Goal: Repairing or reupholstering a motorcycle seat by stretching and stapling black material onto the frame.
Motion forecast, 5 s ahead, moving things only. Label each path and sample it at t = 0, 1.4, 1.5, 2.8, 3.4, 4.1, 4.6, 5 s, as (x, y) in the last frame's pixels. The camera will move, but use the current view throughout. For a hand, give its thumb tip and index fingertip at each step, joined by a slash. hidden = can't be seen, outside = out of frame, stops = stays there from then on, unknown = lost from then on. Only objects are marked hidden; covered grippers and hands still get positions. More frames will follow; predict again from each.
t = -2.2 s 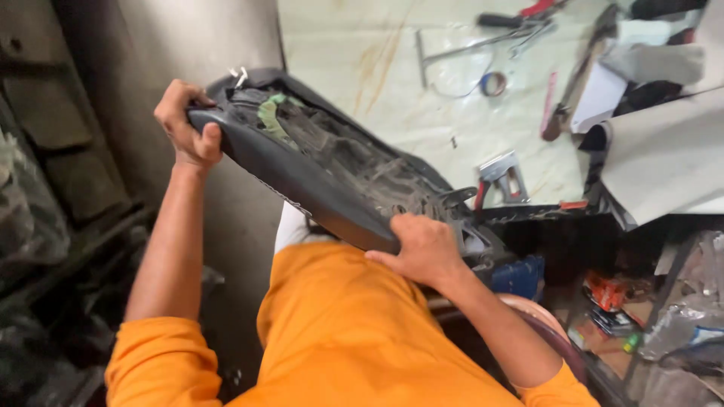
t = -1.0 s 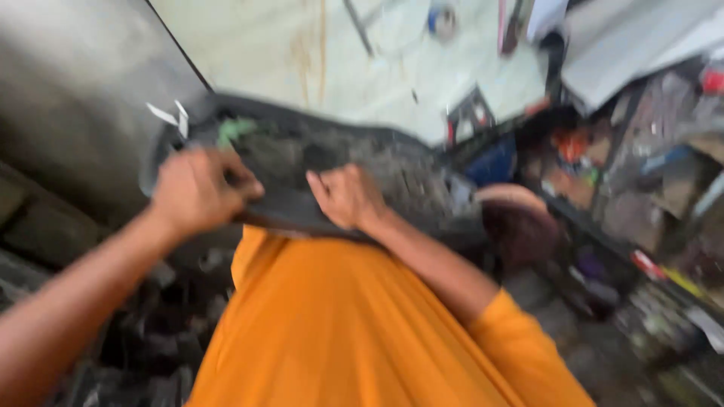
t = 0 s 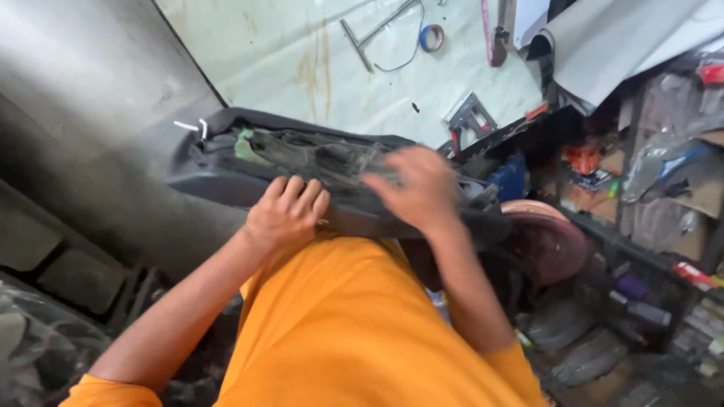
black motorcycle seat: (334, 175) (354, 104) (355, 107) (338, 113) (355, 104) (344, 120) (345, 105) (330, 113)
metal staple gun with red handle: (468, 119) (484, 148) (478, 153) (378, 211) (362, 200) (371, 216) (348, 206) (344, 218)
left hand: (316, 205)/(318, 191) (357, 215)/(353, 186) (358, 220)/(354, 188) (325, 210)/(338, 189) (329, 200)/(325, 151) (330, 203)/(323, 129) (319, 194)/(321, 134) (313, 201)/(316, 139)
right hand: (364, 181)/(386, 167) (465, 166)/(505, 147) (462, 175)/(487, 155) (374, 245)/(380, 235) (357, 218)/(368, 213) (367, 242)/(363, 209) (339, 221)/(350, 218) (322, 226)/(340, 219)

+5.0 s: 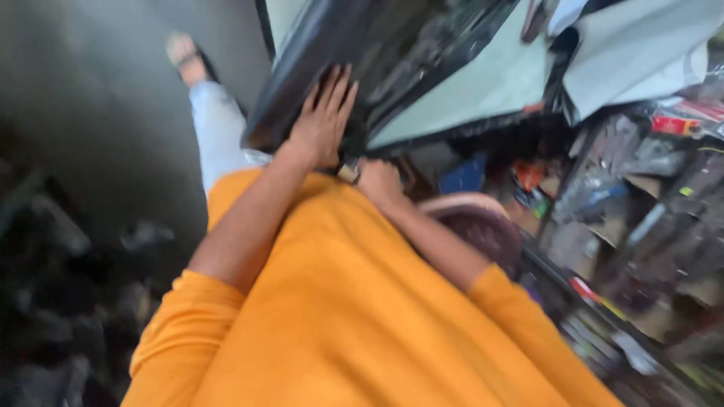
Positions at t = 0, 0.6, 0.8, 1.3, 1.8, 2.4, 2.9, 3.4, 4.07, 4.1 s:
black motorcycle seat: (373, 57) (377, 89) (388, 101) (391, 59) (372, 25) (412, 100) (405, 112) (370, 40) (334, 43) (331, 49)
metal staple gun with red handle: (353, 174) (395, 109) (429, 136) (429, 136) (429, 136) (429, 136) (416, 151) (388, 176) (361, 136) (359, 140)
left hand: (337, 150)/(356, 82) (282, 123)/(267, 99) (283, 100)/(274, 87) (373, 143)/(358, 97) (377, 118)/(403, 91) (387, 146)/(394, 144) (392, 137)/(406, 126) (353, 132)/(353, 125) (326, 127)/(332, 114) (324, 131)/(326, 119)
right hand: (345, 176)/(360, 172) (408, 133)/(418, 119) (443, 92)/(423, 85) (410, 14)/(403, 25) (404, 74)/(397, 101) (428, 138)/(426, 145) (395, 158)/(426, 147) (393, 192)/(382, 180) (361, 138)/(363, 150) (358, 140)/(363, 149)

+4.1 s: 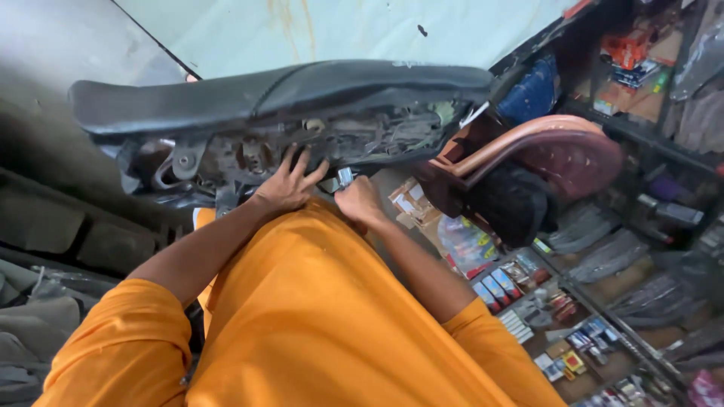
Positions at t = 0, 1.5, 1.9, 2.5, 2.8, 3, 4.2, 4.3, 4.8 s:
black motorcycle seat: (283, 124) (315, 108) (311, 103) (321, 97) (319, 106) (298, 118) (256, 121) (255, 111) (255, 119)
metal staple gun with red handle: (346, 180) (346, 171) (344, 193) (337, 180) (380, 206) (393, 190) (379, 172) (390, 191) (371, 169)
left hand: (308, 192)/(308, 177) (302, 174)/(307, 123) (301, 174)/(301, 110) (297, 165)/(311, 117) (353, 166)/(337, 90) (376, 168)/(356, 88) (353, 158)/(345, 94) (355, 159)/(347, 88) (336, 173)/(359, 103)
right hand: (341, 189)/(351, 191) (339, 178)/(350, 181) (343, 208)/(342, 204) (327, 187)/(340, 180) (375, 226)/(378, 222) (389, 208)/(395, 204) (371, 185)/(380, 199) (382, 195)/(379, 194) (364, 176)/(376, 181)

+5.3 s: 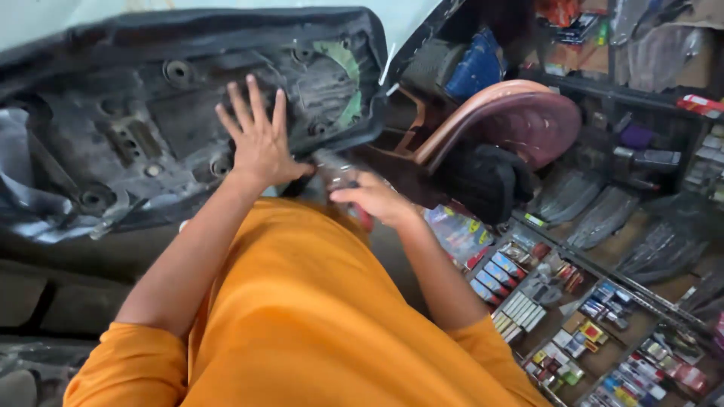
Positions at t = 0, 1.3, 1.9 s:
black motorcycle seat: (181, 119) (166, 172) (204, 228)
metal staple gun with red handle: (344, 183) (368, 175) (381, 175)
left hand: (311, 185)/(282, 93) (325, 169)/(276, 103) (333, 201)/(299, 162)
right hand: (335, 197)/(330, 190) (362, 184)/(354, 180) (384, 187)/(376, 168)

